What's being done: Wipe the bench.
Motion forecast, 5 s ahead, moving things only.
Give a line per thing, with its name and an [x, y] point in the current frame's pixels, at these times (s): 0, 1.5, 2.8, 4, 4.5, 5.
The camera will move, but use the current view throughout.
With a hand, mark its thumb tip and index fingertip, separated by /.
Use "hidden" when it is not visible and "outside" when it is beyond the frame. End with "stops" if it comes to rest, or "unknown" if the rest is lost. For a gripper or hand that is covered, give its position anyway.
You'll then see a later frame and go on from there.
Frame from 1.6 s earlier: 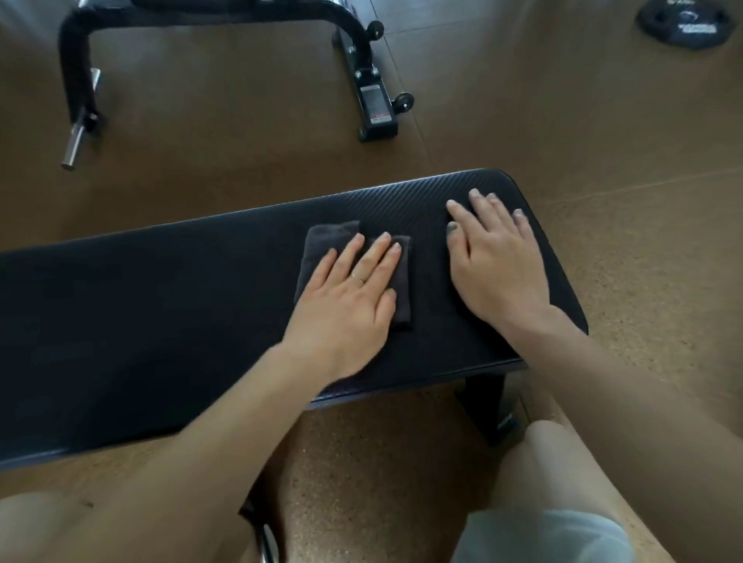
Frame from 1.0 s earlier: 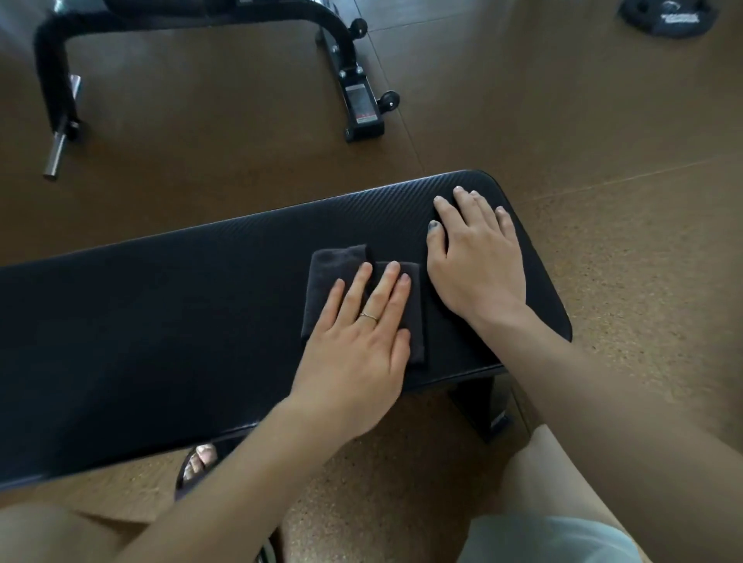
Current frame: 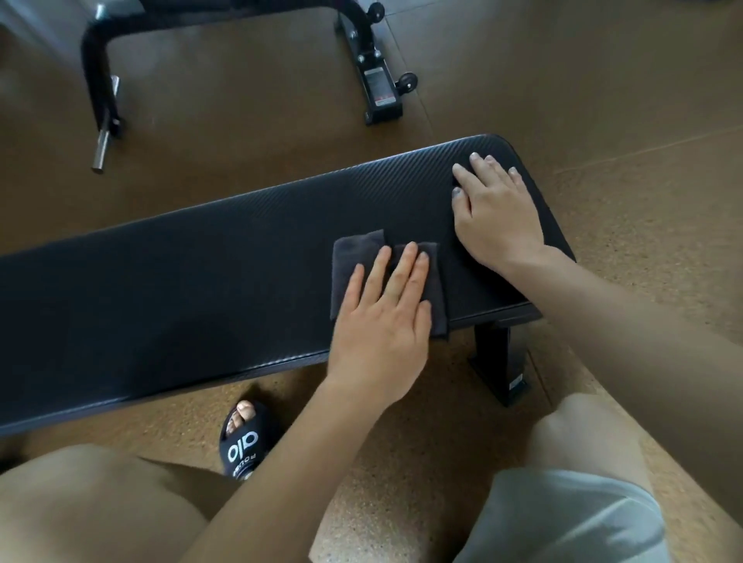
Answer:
dark gray cloth with yellow trim: [388, 284] [454, 237] [489, 202] [512, 200] [405, 193] [473, 151]
left hand: [420, 299]/[415, 250] [399, 235]/[397, 176] [366, 237]/[340, 202] stops
right hand: [459, 188]/[459, 161] [470, 214]/[483, 176] [471, 205]/[471, 171] [512, 194]/[536, 168] [379, 197]/[372, 165] [474, 144]/[485, 133]

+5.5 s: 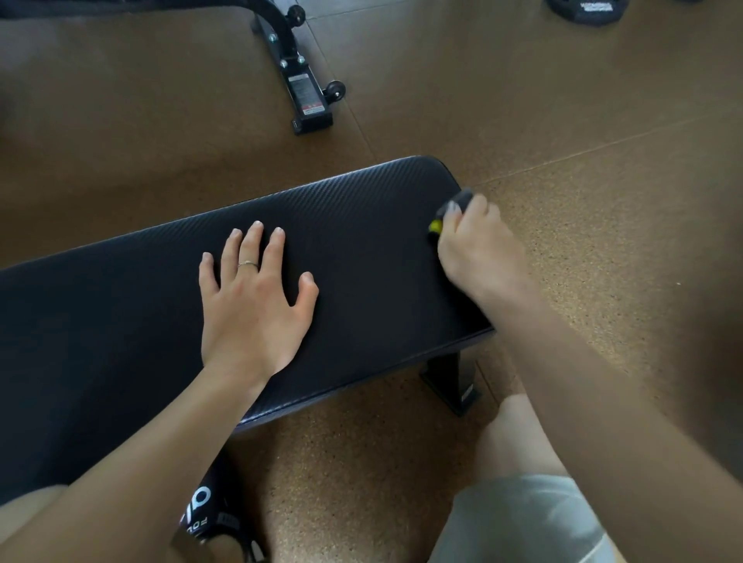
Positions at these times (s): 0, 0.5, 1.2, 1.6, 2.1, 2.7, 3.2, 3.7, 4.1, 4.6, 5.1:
dark gray cloth with yellow trim: [452, 214] [445, 313] [468, 312] [412, 291] [348, 220] [305, 229] [315, 231] [289, 225] [193, 304] [223, 212] hidden
left hand: [303, 270]/[272, 229] [304, 270]/[274, 228] [297, 268]/[270, 227] [299, 269]/[273, 230] [294, 269]/[272, 230] [164, 221]/[170, 204] [154, 290]/[146, 276] [132, 303]/[136, 270] [117, 278]/[127, 244] [162, 294]/[174, 237] unknown
right hand: [455, 202]/[472, 206] [415, 331]/[428, 285] [443, 327]/[452, 284] [399, 301]/[387, 264] [323, 223]/[307, 195] [254, 223]/[266, 185] [272, 234]/[270, 195] [245, 226]/[244, 189] [177, 346]/[149, 317] [233, 204]/[217, 210] unknown

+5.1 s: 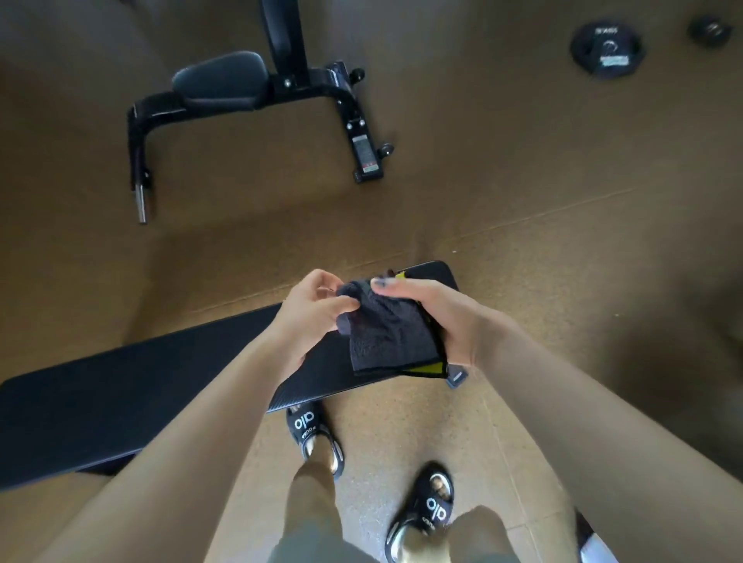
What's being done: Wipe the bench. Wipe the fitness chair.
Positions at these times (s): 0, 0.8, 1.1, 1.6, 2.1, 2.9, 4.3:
dark gray cloth with yellow trim: [391, 327] [460, 123] [545, 34] outside outside outside [217, 86]
left hand: [354, 302]/[348, 294] [425, 121]/[417, 143] [499, 24]/[510, 30] outside outside outside [230, 83]/[223, 76]
right hand: [372, 285]/[355, 307] [467, 63]/[457, 71] [556, 1]/[547, 26] outside outside outside [244, 71]/[248, 57]

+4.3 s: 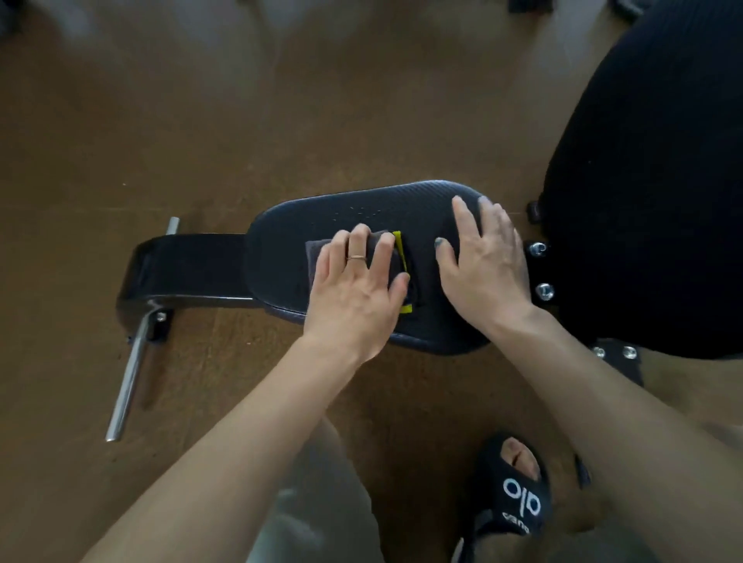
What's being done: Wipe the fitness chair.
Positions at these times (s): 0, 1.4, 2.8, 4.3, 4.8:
dark gray cloth with yellow trim: [358, 269] [367, 234] [346, 202] [387, 308] [434, 304]
left hand: [397, 275]/[380, 238] [394, 242]/[390, 201] [362, 186]/[358, 189] [416, 331]/[421, 287] [452, 339]/[474, 296]
right hand: [442, 241]/[462, 200] [452, 250]/[464, 218] [458, 250]/[467, 218] [483, 257]/[468, 223] [494, 255]/[488, 222]

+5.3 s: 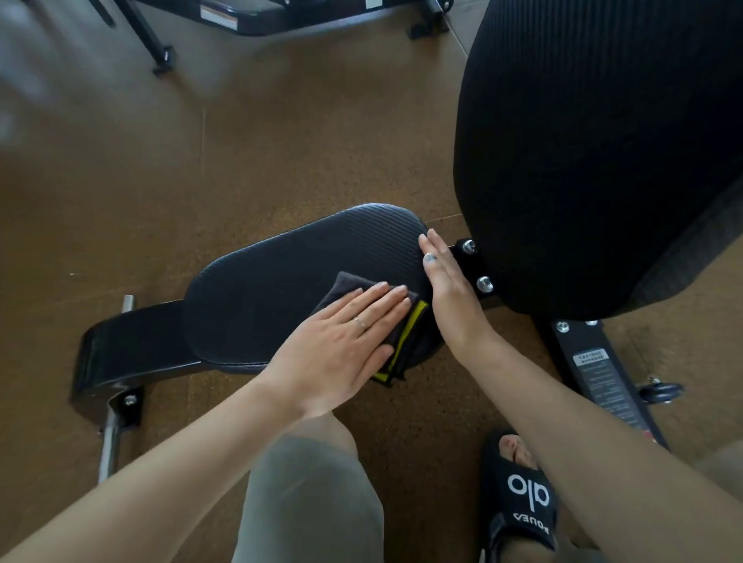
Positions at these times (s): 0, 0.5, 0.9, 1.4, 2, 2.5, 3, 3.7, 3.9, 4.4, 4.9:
dark gray cloth with yellow trim: [369, 323] [380, 326] [386, 224] [406, 240] [424, 301] [391, 310] [394, 313] [468, 219] [484, 226] [469, 180] [494, 155]
left hand: [391, 342]/[405, 293] [395, 344]/[411, 298] [403, 223]/[403, 190] [423, 241]/[435, 218] [458, 331]/[468, 305] [417, 316]/[421, 271] [421, 338]/[432, 308] [477, 216]/[473, 211] [494, 236]/[495, 218] [476, 184]/[471, 172] [508, 153]/[485, 131]
right hand: [429, 254]/[421, 231] [439, 246]/[443, 221] [442, 242]/[453, 221] [462, 234]/[435, 241] [494, 307]/[485, 288] [482, 307]/[497, 279] [524, 328]/[537, 291] [572, 324]/[556, 312] [579, 328]/[566, 323] [586, 235]/[712, 154] [636, 178]/[723, 166]

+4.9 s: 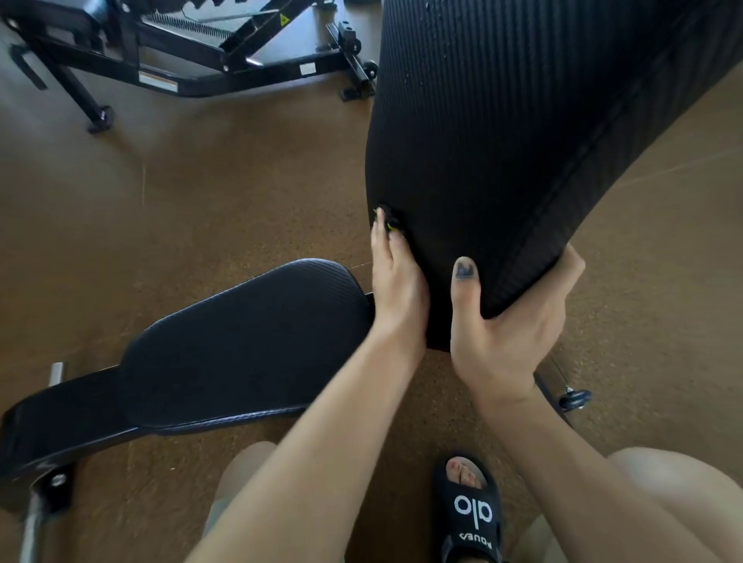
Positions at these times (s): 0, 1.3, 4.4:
dark gray cloth with yellow trim: [390, 222] [382, 272] [405, 101]
left hand: [396, 223]/[385, 201] [383, 273]/[398, 272] [430, 111]/[411, 92]
right hand: [465, 251]/[531, 234] [470, 245]/[525, 241] [593, 125]/[586, 90]

